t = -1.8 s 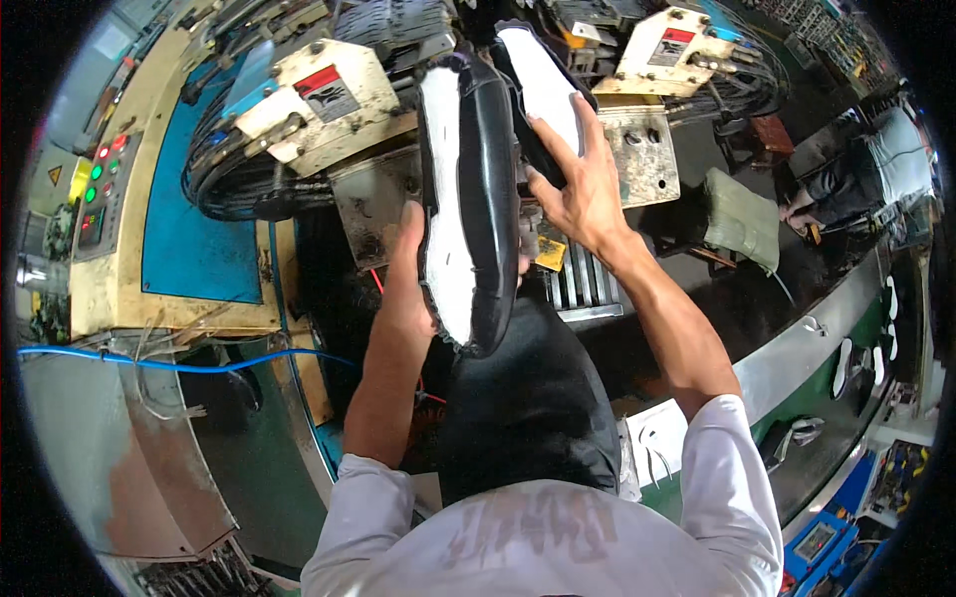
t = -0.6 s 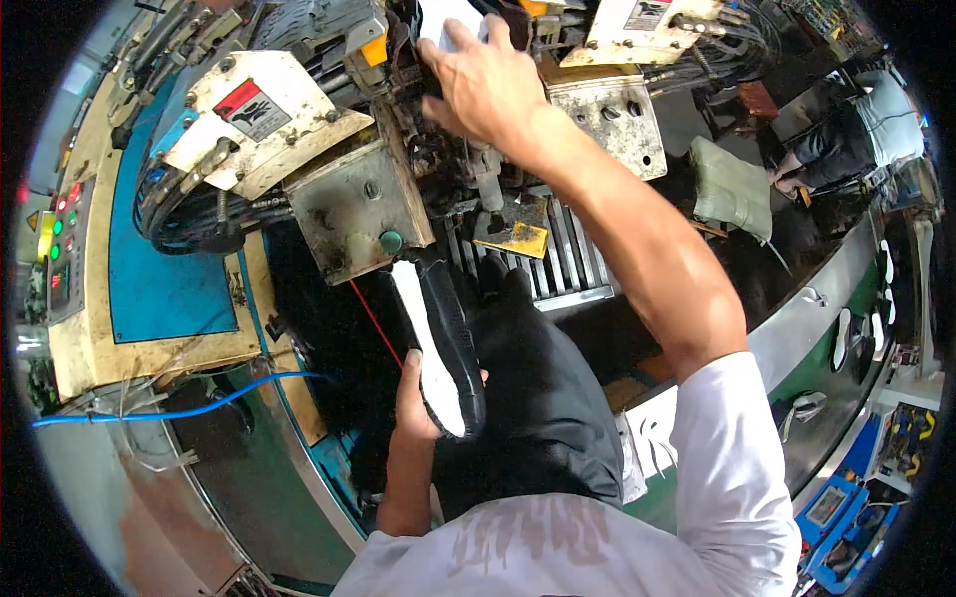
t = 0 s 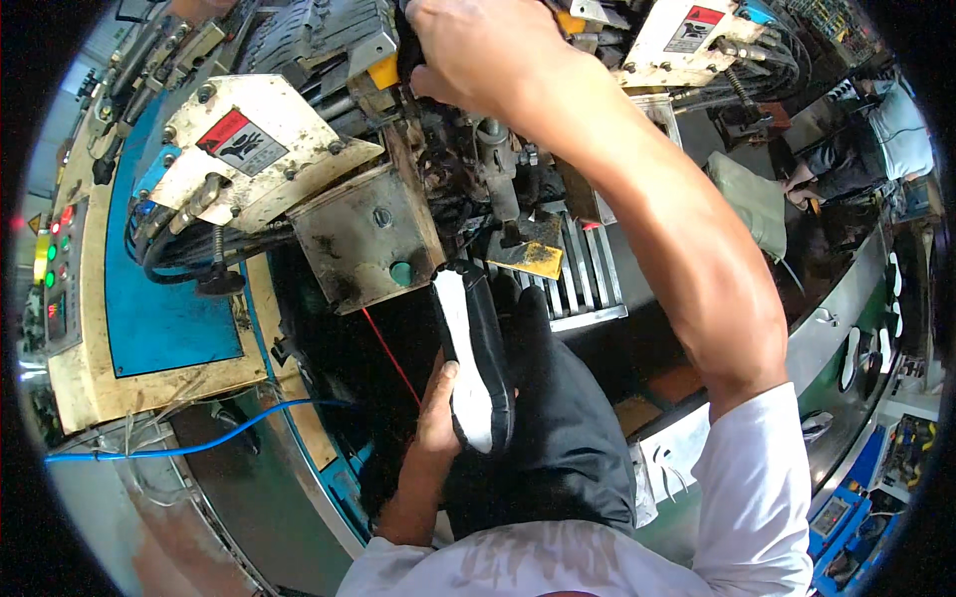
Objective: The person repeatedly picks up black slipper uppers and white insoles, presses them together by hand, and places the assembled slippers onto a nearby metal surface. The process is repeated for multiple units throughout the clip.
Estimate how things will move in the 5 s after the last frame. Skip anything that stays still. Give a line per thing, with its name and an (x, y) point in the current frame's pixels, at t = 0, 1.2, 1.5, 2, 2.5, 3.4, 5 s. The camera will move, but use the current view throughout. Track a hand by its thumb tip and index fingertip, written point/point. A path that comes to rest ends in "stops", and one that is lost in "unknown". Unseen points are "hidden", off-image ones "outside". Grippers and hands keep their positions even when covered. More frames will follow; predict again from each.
black shoe with white insole: (472, 355) (500, 470) (474, 496) (527, 470) (543, 464) (384, 476) hidden
black shoe with white insole: (418, 15) hidden hidden hidden hidden hidden (515, 157)
black shoe with white insole: (778, 439) (778, 439) (778, 439) (778, 439) (778, 439) hidden (745, 447)
metal pliers: (668, 469) hidden hidden (670, 453) (649, 466) (626, 424) (690, 455)
left hand: (442, 360)/(479, 351) (525, 481)/(467, 431) (464, 488)/(445, 433) (542, 468)/(492, 424) (549, 483)/(507, 431) (420, 490)/(371, 454) (469, 426)/(473, 409)
right hand: (427, 68)/(433, 16) (507, 457)/(506, 402) (524, 470)/(496, 431) (664, 440)/(688, 424) (643, 475)/(646, 465) (625, 431)/(626, 418) (722, 478)/(742, 485)

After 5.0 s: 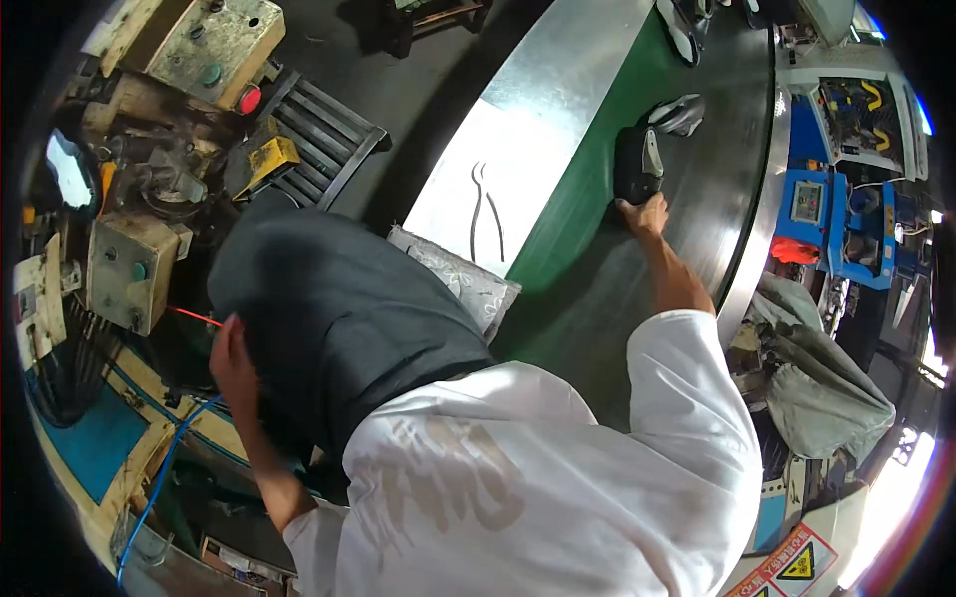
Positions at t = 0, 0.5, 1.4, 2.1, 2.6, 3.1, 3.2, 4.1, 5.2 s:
black shoe with white insole: (639, 164) (266, 260) (191, 451) (169, 464) (174, 446) (224, 385) (225, 382) (163, 432) (180, 339)
left hand: (237, 334)/(234, 318) (337, 213)/(316, 173) (219, 342)/(210, 312) (216, 355)/(213, 308) (228, 338)/(227, 291) (245, 282)/(251, 256) (240, 292)/(249, 261) (235, 408)/(183, 326) (239, 286)/(247, 273)
right hand: (620, 204)/(654, 198) (385, 252)/(385, 186) (261, 342)/(251, 287) (225, 345)/(215, 299) (240, 338)/(228, 298) (261, 299)/(261, 253) (267, 291)/(272, 251) (326, 370)/(288, 282) (323, 308)/(264, 293)

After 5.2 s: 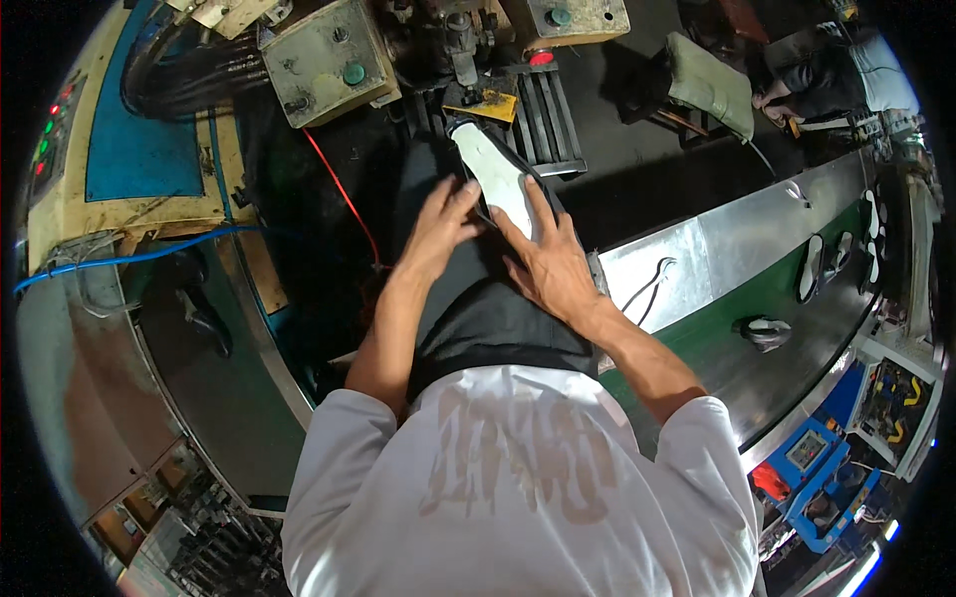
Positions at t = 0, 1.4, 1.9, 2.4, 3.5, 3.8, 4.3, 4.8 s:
black shoe with white insole: hidden outside (305, 128) (375, 132) (402, 97) (424, 161) (291, 231) (207, 311)
black shoe with white insole: (500, 182) outside outside outside hidden hidden hidden hidden
left hand: (473, 184)/(457, 176) outside (272, 187)/(355, 151) (358, 178)/(396, 171) (422, 145)/(390, 115) (444, 205)/(400, 150) (360, 267)/(298, 231) (249, 329)/(223, 305)
right hand: (518, 262)/(496, 210) outside outside outside (388, 53)/(413, 10) (427, 130)/(448, 108) (436, 166)/(436, 154) (598, 157)/(593, 155)

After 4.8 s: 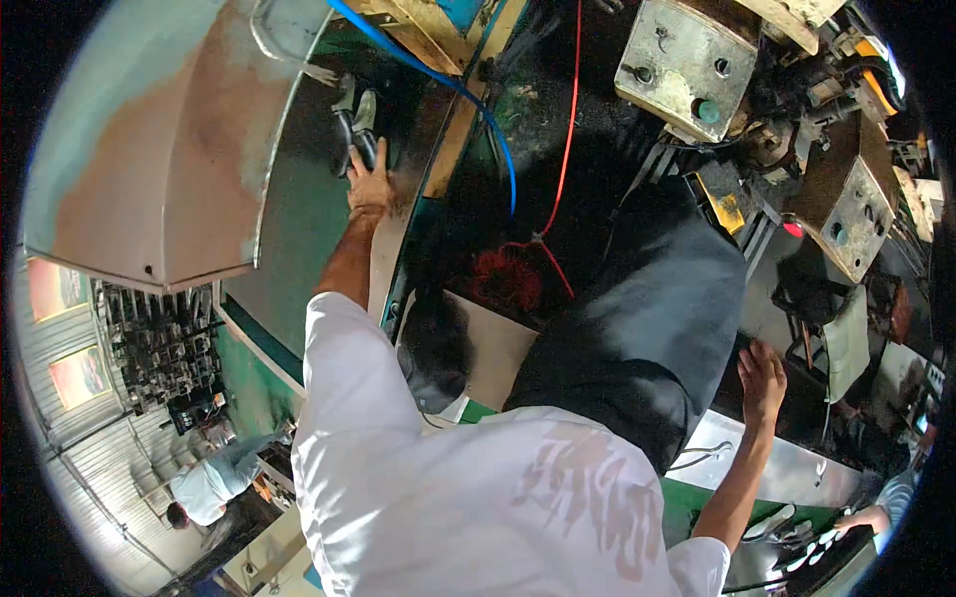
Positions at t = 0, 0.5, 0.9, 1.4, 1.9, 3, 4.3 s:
black shoe with white insole: (364, 131) (338, 117) stops
black shoe with white insole: (736, 544) (736, 544) (736, 544) (715, 559) (742, 561) (684, 358) (692, 376)
left hand: (382, 179)/(379, 137) (453, 153)/(452, 144) (655, 283)/(672, 265) (651, 256)/(664, 242) (729, 429)/(752, 405) (725, 287)/(730, 278) (744, 335)/(759, 318)
right hand: (769, 353)/(763, 342) (754, 419)/(755, 410) (656, 528)/(660, 532) (685, 510)/(673, 515) (681, 488)/(682, 483) (717, 363)/(753, 323) (725, 346)/(751, 310)

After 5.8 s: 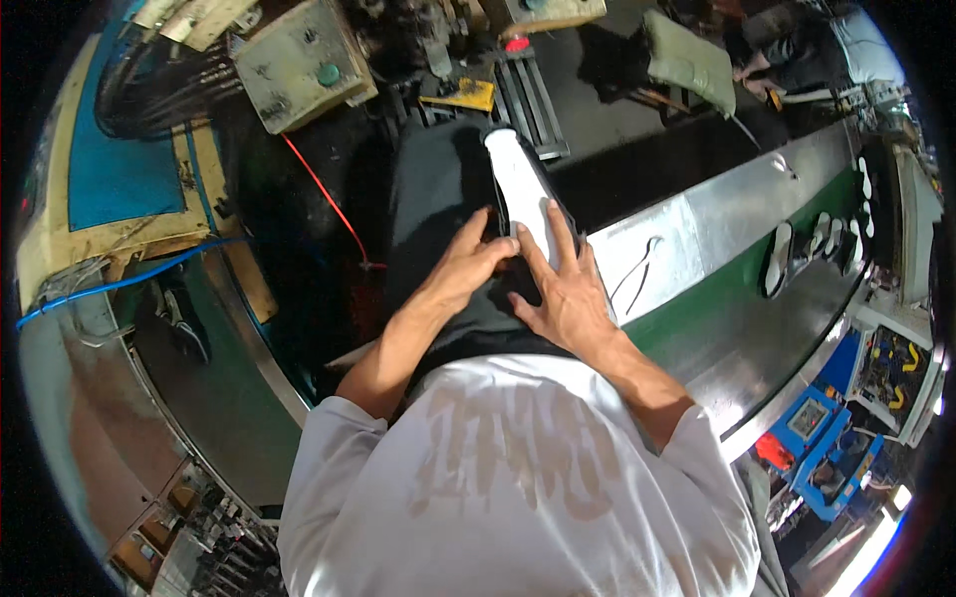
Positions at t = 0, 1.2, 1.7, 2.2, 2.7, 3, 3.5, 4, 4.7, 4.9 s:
black shoe with white insole: hidden (277, 22) (335, 170) (358, 100) (340, 59) (302, 48) (286, 213) (177, 312) hidden hidden
black shoe with white insole: (526, 201) outside outside outside outside hidden hidden hidden outside outside
left hand: (514, 243)/(507, 212) (267, 123)/(336, 104) (337, 214)/(376, 204) (359, 181)/(383, 178) (354, 153)/(368, 143) (345, 130)/(349, 103) (341, 224)/(319, 195) (235, 333)/(206, 316) (372, 247)/(376, 229) (383, 228)/(388, 215)
right hand: (520, 298)/(524, 227) outside outside outside outside outside (383, 199)/(384, 175) (556, 146)/(554, 144) (645, 393)/(647, 390) (708, 378)/(709, 384)

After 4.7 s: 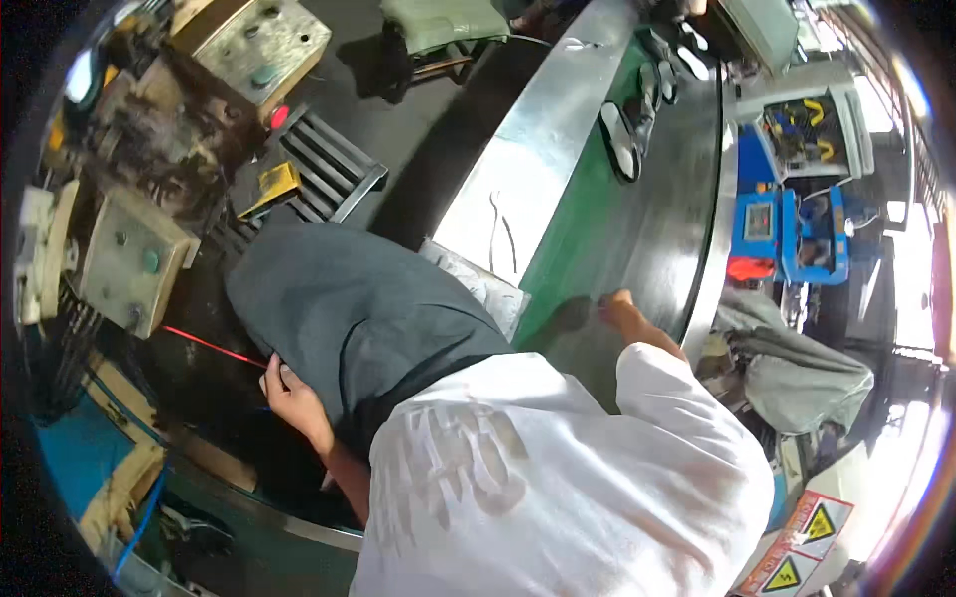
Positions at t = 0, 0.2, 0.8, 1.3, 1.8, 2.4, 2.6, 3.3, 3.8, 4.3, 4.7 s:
black shoe with white insole: (620, 140) (620, 140) (622, 143) (609, 237) (336, 242) (310, 359) (312, 355) (306, 349) (316, 332) (340, 318) (344, 316)
left hand: (279, 376)/(271, 360) (274, 356)/(271, 342) (275, 321)/(275, 306) (365, 266)/(367, 251) (339, 236)/(289, 203) (281, 320)/(262, 282) (282, 317)/(263, 280) (284, 327)/(281, 280) (297, 296)/(298, 262) (303, 260)/(303, 243) (316, 280)/(312, 254)
right hand: (598, 311)/(599, 308) (641, 261)/(646, 264) (605, 180)/(618, 182) (589, 245)/(608, 241) (370, 255)/(380, 201) (320, 334)/(300, 270) (309, 330)/(284, 272) (311, 313)/(273, 275) (314, 307)/(294, 266) (320, 283)/(310, 250) (325, 277)/(316, 248)

